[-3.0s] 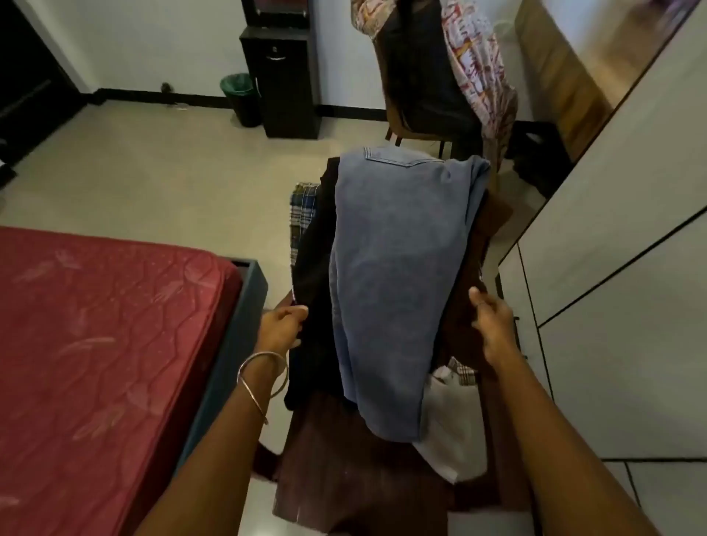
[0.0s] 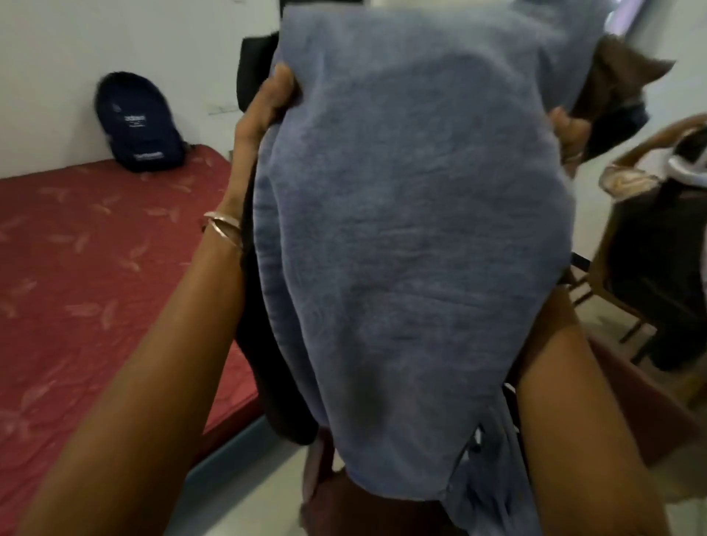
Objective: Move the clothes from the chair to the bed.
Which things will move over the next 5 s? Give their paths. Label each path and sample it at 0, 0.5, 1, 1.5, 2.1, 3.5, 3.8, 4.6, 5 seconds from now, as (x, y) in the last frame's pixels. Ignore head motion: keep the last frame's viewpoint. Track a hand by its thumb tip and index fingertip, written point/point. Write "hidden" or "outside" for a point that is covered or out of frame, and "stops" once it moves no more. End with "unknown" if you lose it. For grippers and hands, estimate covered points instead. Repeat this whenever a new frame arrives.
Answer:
pile of clothes with blue jeans: hidden hidden (77, 328) (91, 399) (74, 395) stops
light blue shirt: (494, 481) (494, 481) (494, 481) (494, 481) (494, 481) (405, 372) (347, 296) outside outside

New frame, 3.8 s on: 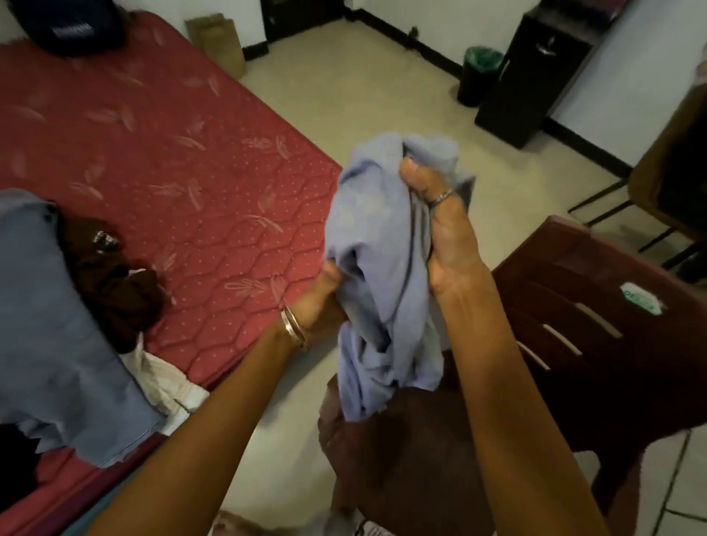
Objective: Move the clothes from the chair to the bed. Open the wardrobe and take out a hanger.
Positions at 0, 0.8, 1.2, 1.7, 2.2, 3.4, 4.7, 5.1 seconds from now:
light blue shirt: (384, 265) outside outside outside outside hidden hidden hidden
left hand: (357, 263)/(374, 272) outside outside outside outside unknown

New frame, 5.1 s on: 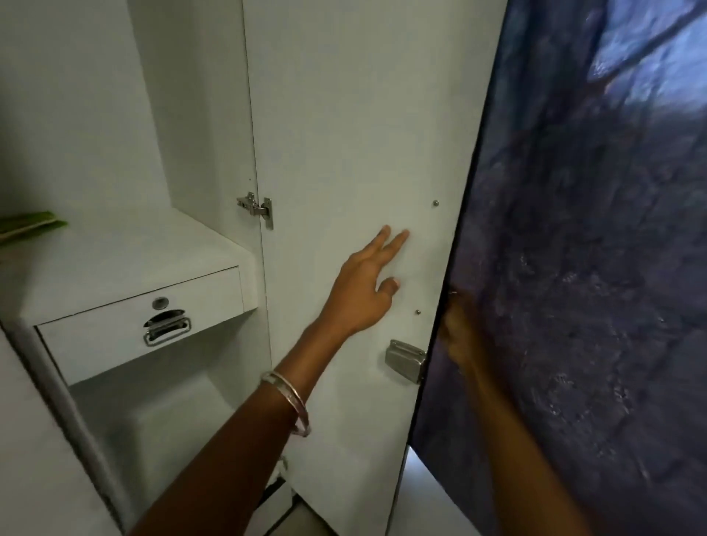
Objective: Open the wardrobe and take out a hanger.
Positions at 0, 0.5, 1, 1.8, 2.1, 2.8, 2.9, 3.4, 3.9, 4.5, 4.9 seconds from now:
white wardrobe door with black handle: (353, 243) (362, 235) (291, 353) stops
white wardrobe door with black handle: (39, 464) (39, 464) outside outside outside hidden hidden hidden hidden hidden hidden
bunch of green and peach hangers: (28, 227) (28, 227) (28, 227) (28, 227) (28, 227) (28, 227) (28, 227) (28, 227) (28, 227) outside outside
left hand: (395, 278)/(402, 229) (341, 273)/(357, 265) outside outside outside unknown
right hand: (433, 286)/(420, 285) (459, 254)/(463, 240) (120, 300)/(108, 296) outside outside unknown

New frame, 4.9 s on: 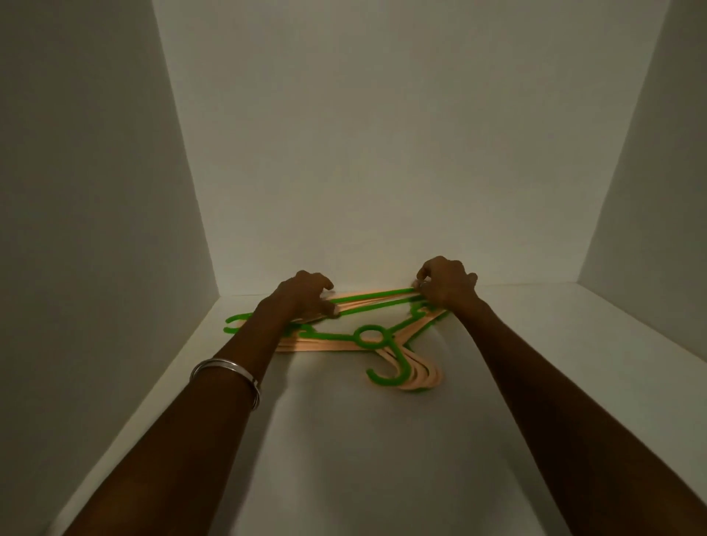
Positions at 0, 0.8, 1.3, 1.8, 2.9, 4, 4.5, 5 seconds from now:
bunch of green and peach hangers: (359, 323) (408, 300) outside hidden hidden hidden hidden hidden
left hand: (337, 312)/(327, 288) (378, 281)/(374, 280) outside unknown
right hand: (417, 281)/(418, 279) (496, 271)/(507, 289) unknown

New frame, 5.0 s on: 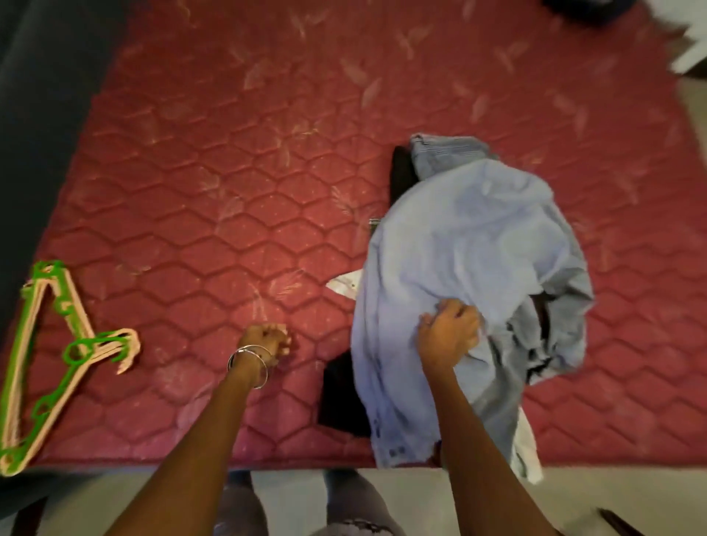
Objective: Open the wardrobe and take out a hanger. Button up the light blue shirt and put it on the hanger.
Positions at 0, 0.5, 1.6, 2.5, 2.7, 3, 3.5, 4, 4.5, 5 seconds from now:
light blue shirt: (470, 282) (669, 275) (180, 343) hidden hidden hidden outside hidden outside outside
left hand: (281, 337)/(288, 333) (344, 260)/(360, 278) (152, 262)/(135, 272) (84, 206)/(75, 211) outside outside outside unknown
right hand: (423, 320)/(443, 310) (436, 254)/(428, 257) (365, 228)/(360, 220) (265, 246)/(271, 195) (169, 284)/(148, 260) (200, 133)/(171, 104) (229, 85)/(209, 53) unknown

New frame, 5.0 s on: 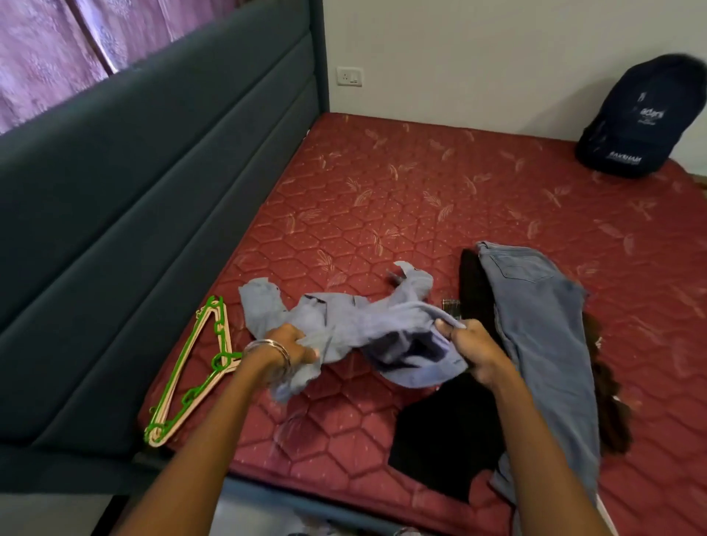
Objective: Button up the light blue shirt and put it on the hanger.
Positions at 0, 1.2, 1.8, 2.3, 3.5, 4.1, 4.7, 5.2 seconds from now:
light blue shirt: (353, 326) (348, 293) (353, 313) (348, 307) (359, 317) stops
left hand: (316, 355)/(304, 357) (330, 220)/(313, 203) (292, 340)/(280, 347) (297, 326)/(286, 329) (346, 374)/(347, 374) (325, 353)/(324, 357) (357, 387)/(366, 382) (360, 378)/(361, 379)
right hand: (433, 325)/(431, 338) (400, 225)/(420, 213) (327, 366)/(356, 371) (341, 374)/(359, 361) (368, 376)/(375, 375) (399, 376)/(397, 367) (393, 391)/(393, 382) (380, 382)/(379, 376)

